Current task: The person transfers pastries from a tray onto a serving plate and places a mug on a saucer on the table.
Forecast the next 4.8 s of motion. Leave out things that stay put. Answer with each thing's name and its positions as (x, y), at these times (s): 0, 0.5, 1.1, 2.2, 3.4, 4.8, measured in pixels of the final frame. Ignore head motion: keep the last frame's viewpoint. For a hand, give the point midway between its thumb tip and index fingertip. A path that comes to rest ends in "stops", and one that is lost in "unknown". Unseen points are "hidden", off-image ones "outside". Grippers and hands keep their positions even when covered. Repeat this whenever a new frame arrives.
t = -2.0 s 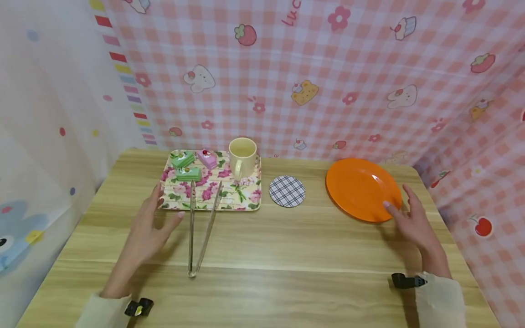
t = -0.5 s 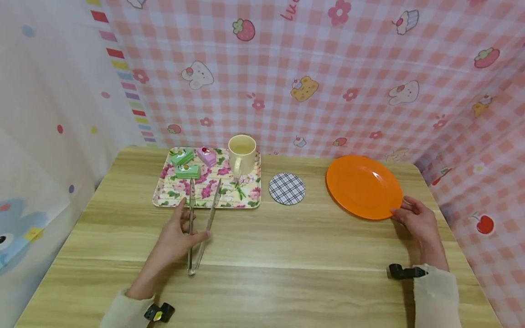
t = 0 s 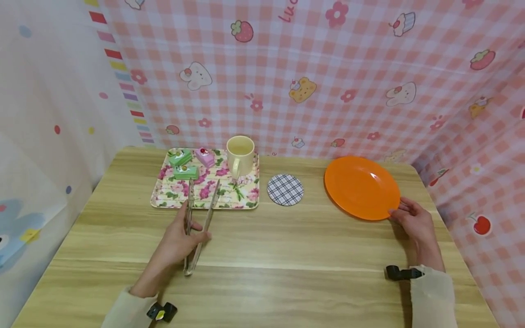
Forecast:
metal tongs: (199, 224) (198, 224) (194, 218) (183, 196) (152, 177) (155, 172)
left hand: (199, 212) (198, 212) (195, 210) (184, 199) (157, 179) (156, 173)

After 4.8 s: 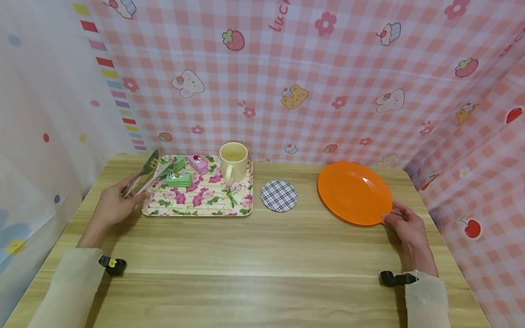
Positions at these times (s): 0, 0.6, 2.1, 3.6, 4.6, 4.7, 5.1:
metal tongs: (147, 179) (149, 177) (150, 177) (156, 175) (173, 181) (175, 181) (180, 181)
green cake slice: (175, 165) (175, 165) (172, 164) (179, 157) (198, 158) (200, 158) (207, 160)
left hand: (148, 180) (149, 181) (150, 182) (154, 180) (172, 184) (174, 184) (178, 185)

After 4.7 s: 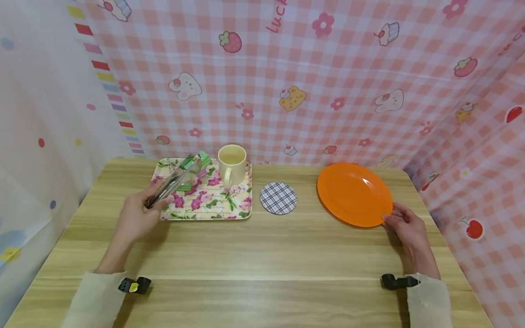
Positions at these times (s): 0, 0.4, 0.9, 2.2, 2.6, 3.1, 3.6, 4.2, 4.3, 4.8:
metal tongs: (173, 184) (178, 185) (187, 188) (222, 196) (231, 196) (247, 197) (261, 198) (273, 194) (276, 194) (288, 190)
green cake slice: (199, 161) (205, 163) (214, 166) (247, 178) (255, 178) (269, 181) (284, 183) (296, 182) (298, 181) (309, 179)
left hand: (172, 188) (176, 189) (185, 191) (216, 200) (225, 200) (239, 200) (252, 201) (265, 197) (267, 196) (278, 193)

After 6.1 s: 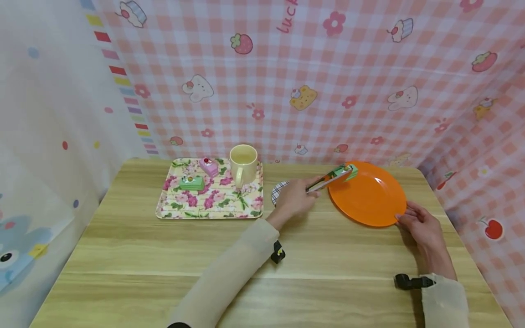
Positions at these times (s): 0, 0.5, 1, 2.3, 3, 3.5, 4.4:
metal tongs: (327, 180) (335, 180) (336, 182) (335, 183) (330, 187) (323, 191) (305, 193)
left hand: (317, 183) (325, 182) (326, 185) (325, 187) (320, 189) (314, 193) (294, 198)

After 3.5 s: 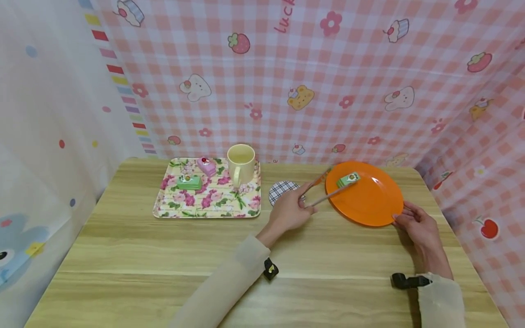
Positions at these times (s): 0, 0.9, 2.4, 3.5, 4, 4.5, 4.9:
metal tongs: (321, 190) (302, 192) (241, 189) (191, 186) (175, 190) (170, 193) (168, 195)
left hand: (312, 193) (291, 198) (238, 192) (192, 190) (178, 193) (170, 197) (170, 199)

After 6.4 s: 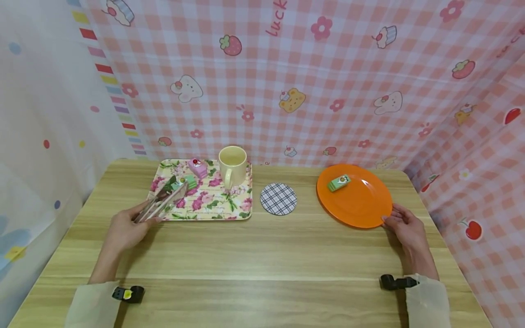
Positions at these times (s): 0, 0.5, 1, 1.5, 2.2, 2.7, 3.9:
metal tongs: (160, 201) (161, 202) (163, 201) (165, 199) (169, 196) (174, 195) (203, 194)
green cake slice: (185, 183) (186, 182) (188, 179) (191, 177) (198, 172) (205, 171) (234, 171)
left hand: (160, 207) (160, 208) (160, 206) (164, 205) (168, 202) (174, 201) (201, 201)

